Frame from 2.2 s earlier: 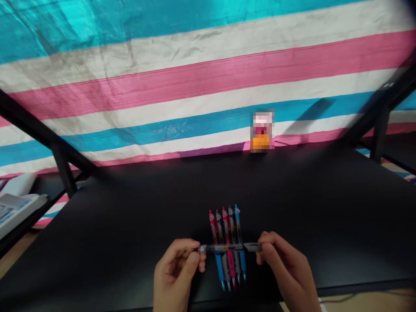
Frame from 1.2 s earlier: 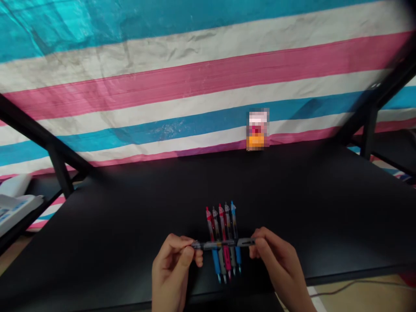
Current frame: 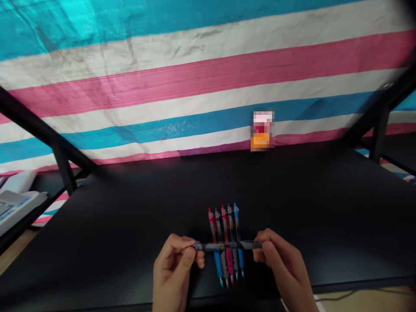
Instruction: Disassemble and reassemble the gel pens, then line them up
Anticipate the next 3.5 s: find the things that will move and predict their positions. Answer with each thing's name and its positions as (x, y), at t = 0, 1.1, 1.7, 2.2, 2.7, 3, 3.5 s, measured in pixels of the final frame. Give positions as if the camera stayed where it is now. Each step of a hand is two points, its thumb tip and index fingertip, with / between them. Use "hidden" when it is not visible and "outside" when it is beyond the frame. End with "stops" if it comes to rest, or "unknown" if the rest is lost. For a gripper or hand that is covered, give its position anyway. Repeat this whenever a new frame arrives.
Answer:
gray-grip black gel pen: (229, 245) (215, 241) (222, 243) (235, 245) (228, 248) (227, 241) (223, 241)
left hand: (192, 245)/(188, 253) (175, 242)/(174, 252) (178, 242)/(177, 255) (187, 244)/(186, 253) unknown
right hand: (259, 240)/(258, 259) (282, 240)/(281, 236) (283, 243)/(280, 239) (273, 243)/(270, 241) (260, 242)/(252, 258) (258, 238)/(252, 237) (255, 238)/(249, 235)

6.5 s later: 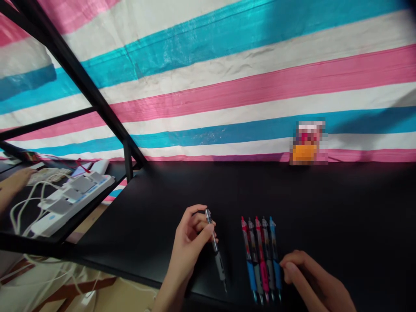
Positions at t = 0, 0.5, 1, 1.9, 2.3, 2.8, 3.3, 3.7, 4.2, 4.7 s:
gray-grip black gel pen: (216, 249) (204, 241) (203, 246) (229, 229) stops
red gel pen with blue grip: (248, 257) (248, 257) (248, 257) (243, 254) (253, 254) (257, 257) (268, 261) (262, 253) stops
left hand: (214, 225)/(206, 211) (205, 218)/(202, 204) (205, 224)/(206, 210) (235, 244)/(249, 256) (248, 256)/(272, 260) (234, 252)/(250, 249) (229, 251)/(237, 256) (222, 248)/(228, 254) stops

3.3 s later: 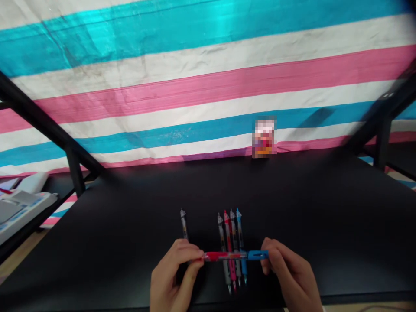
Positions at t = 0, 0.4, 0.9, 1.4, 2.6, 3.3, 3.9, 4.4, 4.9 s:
red gel pen with blue grip: (235, 256) (229, 250) (229, 255) (230, 252) (231, 249) (229, 251) (225, 250) stops
left hand: (195, 258)/(202, 261) (189, 255)/(193, 262) (189, 257)/(194, 264) (190, 255)/(194, 263) (176, 253)/(176, 257) (184, 252)/(185, 258) (187, 249)/(188, 257) stops
right hand: (268, 244)/(269, 277) (262, 252)/(253, 246) (265, 246)/(262, 271) (263, 245)/(259, 263) (286, 251)/(284, 248) (268, 253)/(265, 251) (257, 253)/(253, 241) (258, 250)/(253, 246) (252, 252)/(248, 251)

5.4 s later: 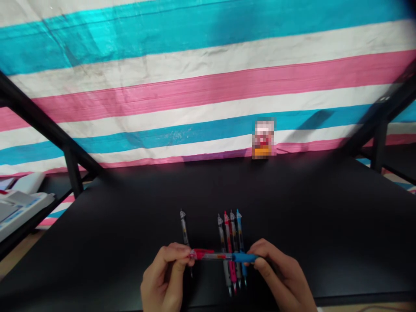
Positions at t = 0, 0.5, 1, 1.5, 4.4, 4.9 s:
red gel pen with blue grip: (226, 256) (232, 258) (226, 240) (187, 234) (177, 246) (178, 233)
left hand: (184, 252)/(189, 263) (187, 254)/(196, 261) (212, 230)/(193, 210) (186, 213)/(174, 198) (180, 228)/(186, 212) (204, 263)/(221, 247)
right hand: (254, 257)/(252, 275) (265, 258)/(264, 286) (247, 268)/(249, 280) (260, 255)/(249, 264) unknown

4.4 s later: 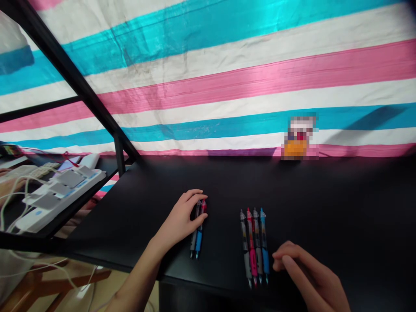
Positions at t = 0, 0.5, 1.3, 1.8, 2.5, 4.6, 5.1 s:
red gel pen with blue grip: (201, 228) (208, 217) stops
gray-grip black gel pen: (246, 247) (246, 247) (240, 244) (255, 246) (250, 249) (249, 247) (241, 244)
left hand: (203, 213)/(209, 200) (226, 247)/(245, 237) (233, 240)/(246, 247) (220, 241)/(245, 238) (218, 243)/(226, 239) unknown

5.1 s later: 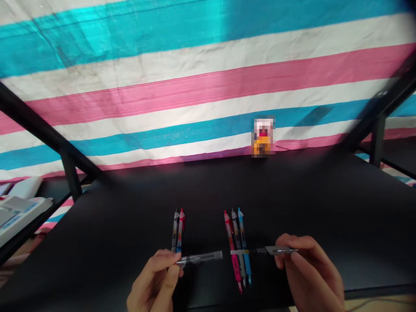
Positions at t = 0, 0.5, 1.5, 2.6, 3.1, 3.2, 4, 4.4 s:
gray-grip black gel pen: (221, 255) (224, 256) (227, 258) (224, 263) (222, 248) (222, 245) (183, 231) (182, 236)
left hand: (176, 264)/(178, 259) (179, 265)/(180, 262) (190, 262)/(193, 265) (187, 261)/(191, 267) (194, 246)/(188, 236) (203, 241)/(189, 226) (182, 212)/(178, 197) (182, 213)/(176, 200)
right hand: (297, 253)/(292, 251) (294, 253)/(290, 251) (261, 258)/(255, 260) (257, 264)/(258, 280) (254, 258)/(257, 279) (252, 260)/(255, 279) (256, 258)/(252, 265) (257, 257)/(253, 267)

